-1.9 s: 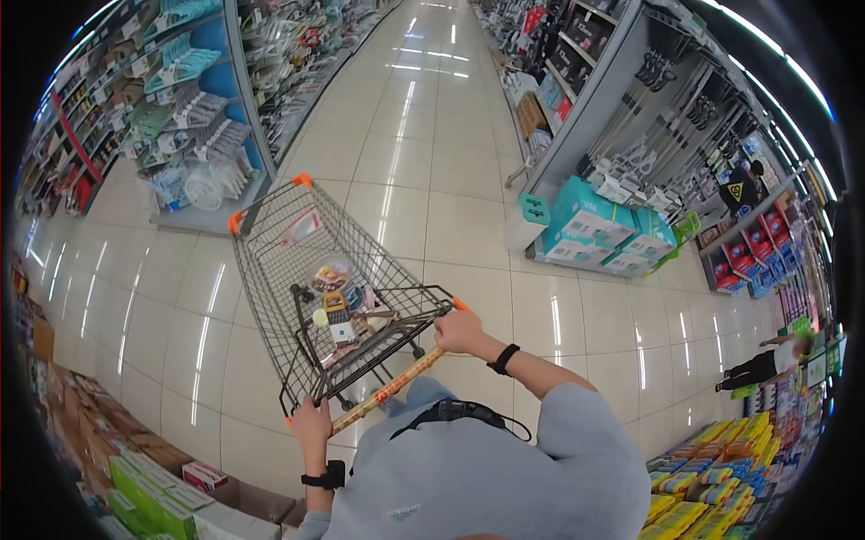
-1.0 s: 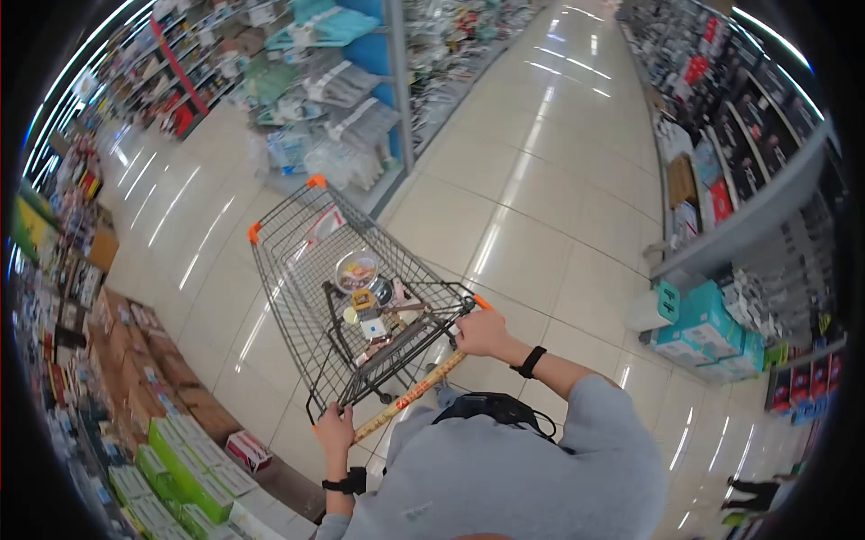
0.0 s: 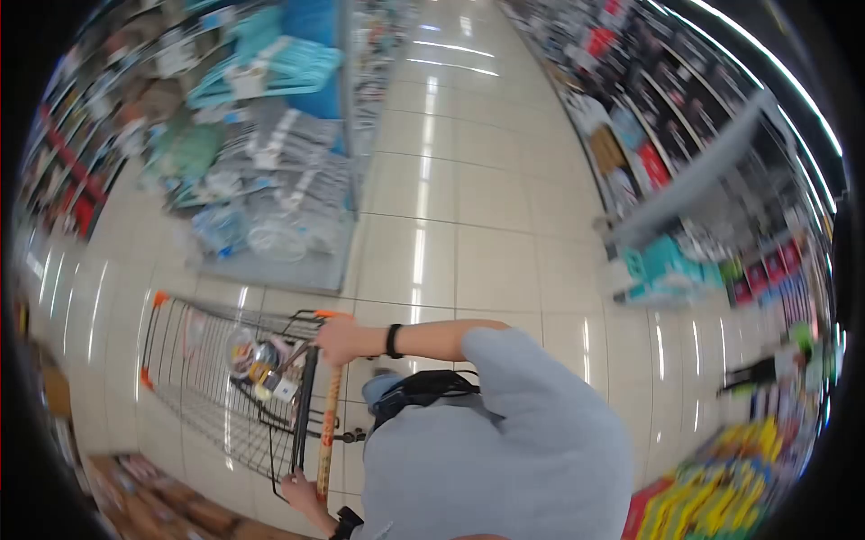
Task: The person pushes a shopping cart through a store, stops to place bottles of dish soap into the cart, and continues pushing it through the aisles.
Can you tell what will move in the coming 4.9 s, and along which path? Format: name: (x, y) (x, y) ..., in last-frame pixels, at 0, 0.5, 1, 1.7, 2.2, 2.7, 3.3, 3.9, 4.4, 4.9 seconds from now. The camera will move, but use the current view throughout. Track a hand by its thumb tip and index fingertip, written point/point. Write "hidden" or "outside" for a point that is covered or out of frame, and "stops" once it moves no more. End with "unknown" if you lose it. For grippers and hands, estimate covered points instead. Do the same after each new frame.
metal shopping cart with orange corners: (254, 382) (179, 347) (120, 317) (75, 303) (61, 276) (54, 261) (48, 246) (43, 237) (41, 234) (45, 230)
left hand: (294, 469)/(293, 478) (211, 436)/(214, 448) (136, 390)/(142, 398) (89, 361)/(91, 370) (67, 330)/(68, 337) (60, 308)/(59, 313) (48, 286)/(48, 290) (40, 271)/(39, 276) (38, 265)/(38, 271) (42, 262)/(41, 266)
right hand: (331, 354)/(336, 348) (225, 329)/(229, 325) (156, 304)/(152, 292) (96, 282)/(100, 280) (76, 262)/(81, 261) (67, 245)/(71, 245) (60, 233)/(63, 233) (52, 229)/(54, 229) stops

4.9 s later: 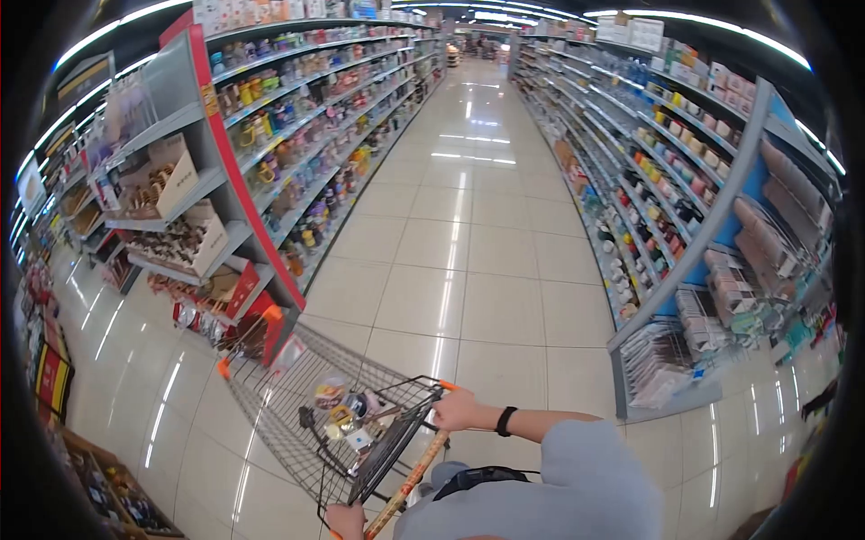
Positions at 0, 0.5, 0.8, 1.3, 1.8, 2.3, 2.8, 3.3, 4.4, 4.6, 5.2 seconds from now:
metal shopping cart with orange corners: (335, 416) (348, 361) (367, 321) (383, 268) (386, 215) (388, 179) (394, 155) (400, 143) (401, 128) (405, 125) (413, 118)
left hand: (357, 504)/(356, 516) (358, 453)/(347, 464) (366, 408)/(356, 418) (364, 330)/(356, 335) (368, 260)/(361, 267) (365, 202)/(362, 210) (380, 175)/(376, 184) (393, 159)/(388, 168) (400, 150)/(398, 152) (401, 149)/(399, 150) (408, 138)/(407, 139)
right hand: (438, 418)/(445, 414) (455, 380)/(462, 381) (463, 345)/(468, 343) (464, 292)/(468, 294) (455, 239)/(459, 241) (444, 195)/(448, 198) (437, 163)/(443, 170) (441, 156)/(450, 156) (448, 141)/(449, 142) (447, 137)/(447, 139) (448, 127)/(449, 129)

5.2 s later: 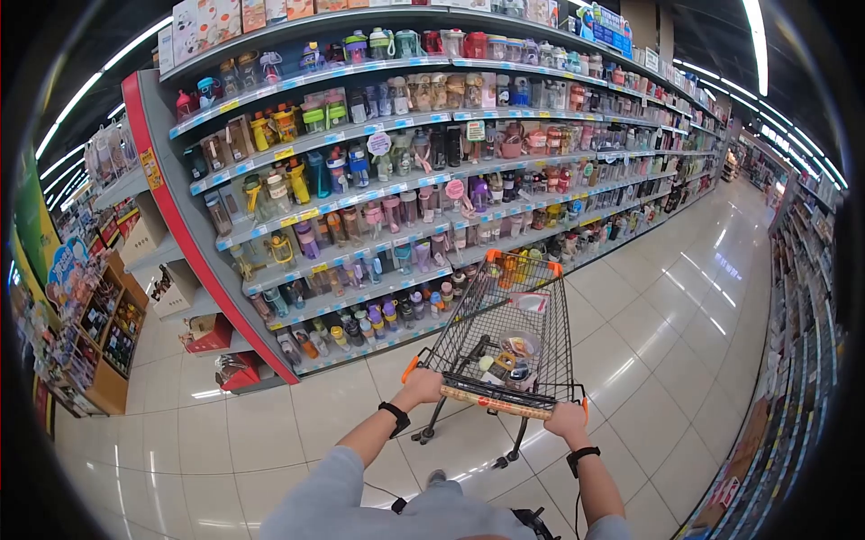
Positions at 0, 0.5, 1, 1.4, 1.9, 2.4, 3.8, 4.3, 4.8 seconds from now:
metal shopping cart with orange corners: (507, 344) (517, 323) (538, 305) (553, 294) (582, 284) (602, 279) (654, 254) (671, 247) (688, 247)
left hand: (432, 394)/(432, 391) (458, 383)/(456, 380) (484, 365)/(482, 364) (505, 348)/(500, 346) (532, 335)/(529, 334) (553, 325)/(549, 325) (622, 286)/(619, 284) (645, 273)/(643, 273) (663, 266)/(661, 266)
right hand: (553, 421)/(557, 418) (574, 403)/(576, 401) (593, 380)/(594, 379) (605, 357)/(607, 357) (627, 340)/(626, 341) (642, 336)/(642, 335) (684, 311)/(685, 312) (700, 298)/(700, 299) (711, 286)/(711, 285)

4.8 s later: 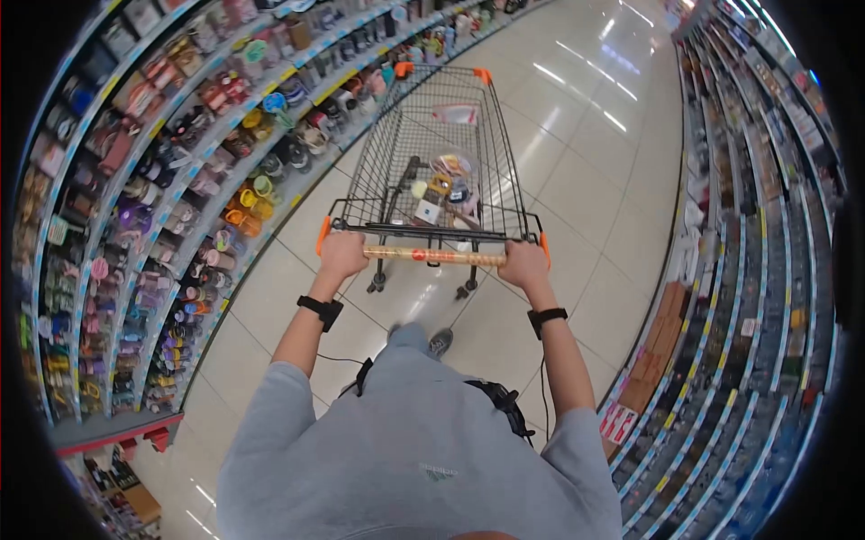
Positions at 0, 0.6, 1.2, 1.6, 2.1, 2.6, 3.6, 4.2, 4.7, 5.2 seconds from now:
metal shopping cart with orange corners: (439, 173) (475, 133) (507, 89) (538, 77) (562, 66) (567, 46) (584, 26) (582, 10) (583, 4) (592, 5)
left hand: (360, 256)/(357, 252) (397, 222)/(394, 218) (452, 169)/(449, 167) (487, 143)/(482, 142) (527, 114)/(523, 113) (552, 94)/(547, 94) (580, 60)/(575, 59) (589, 44)/(583, 44) (592, 32)/(589, 33) (608, 34)/(605, 35)
right hand: (507, 265)/(511, 255) (538, 231)/(540, 224) (568, 180)/(571, 176) (589, 151)/(588, 147) (609, 119)/(606, 118) (618, 95)/(615, 94) (620, 56)/(616, 55) (620, 39)/(616, 38) (618, 31)/(614, 29) (621, 29)/(617, 26)

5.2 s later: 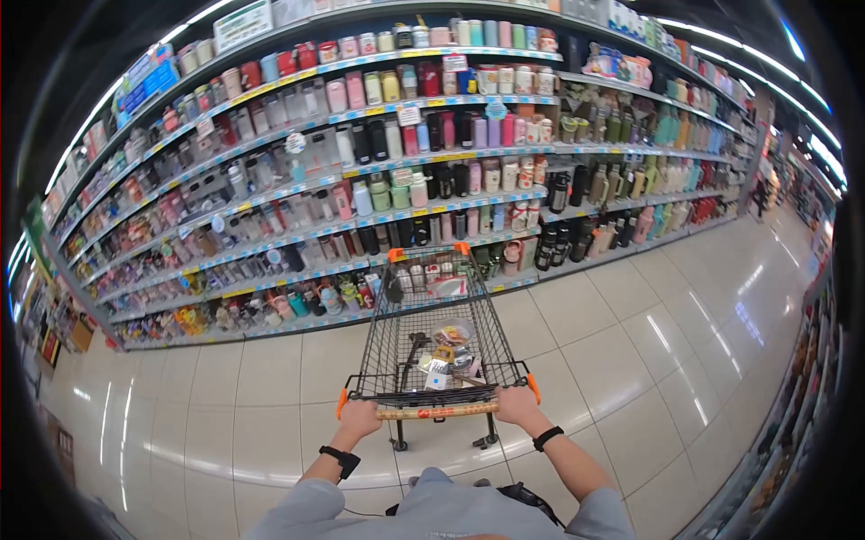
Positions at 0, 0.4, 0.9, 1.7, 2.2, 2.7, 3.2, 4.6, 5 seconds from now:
metal shopping cart with orange corners: (435, 340) (439, 351) (430, 356) (394, 384) (381, 396) (378, 397) (375, 400) (342, 401) (328, 403)
left hand: (373, 419)/(371, 416) (398, 438)/(394, 436) (404, 454)/(401, 451) (370, 482)/(366, 477) (345, 486)/(340, 481) (332, 487)/(327, 484) (327, 487)/(321, 484) (300, 485)/(296, 483) (291, 484)/(288, 483)
right hand: (501, 410)/(502, 399) (524, 413)/(525, 403) (532, 419)/(533, 408) (505, 455)/(507, 447) (477, 474)/(478, 465) (464, 480)/(466, 468) (455, 480)/(455, 469) (422, 468)/(423, 458) (406, 464)/(409, 451)

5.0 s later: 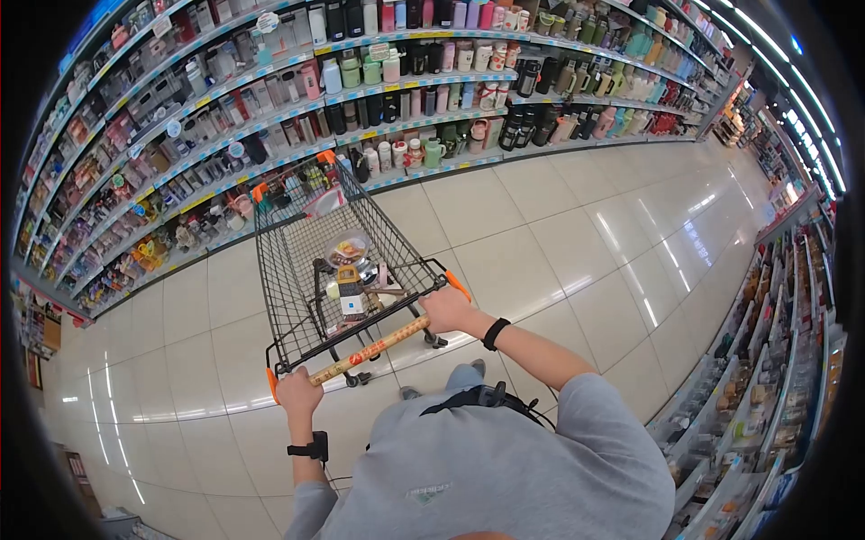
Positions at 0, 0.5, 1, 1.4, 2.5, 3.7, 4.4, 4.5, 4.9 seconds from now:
metal shopping cart with orange corners: (339, 270) (322, 272) (298, 274) (276, 274) (204, 281) (142, 312) (118, 314) (115, 315) (104, 323)
left hand: (310, 383)/(306, 383) (300, 385)/(295, 386) (290, 390)/(285, 390) (285, 389)/(281, 391) (232, 374)/(230, 377) (174, 373)/(172, 376) (144, 375)/(143, 379) (140, 375)/(139, 378) (126, 376)/(125, 379)
right hand: (433, 324)/(432, 309) (418, 318)/(415, 308) (397, 314)/(394, 303) (375, 308)/(370, 295) (277, 271)/(274, 269) (201, 282)/(200, 278) (164, 296)/(163, 292) (157, 297)/(156, 293) (142, 304)/(141, 300)

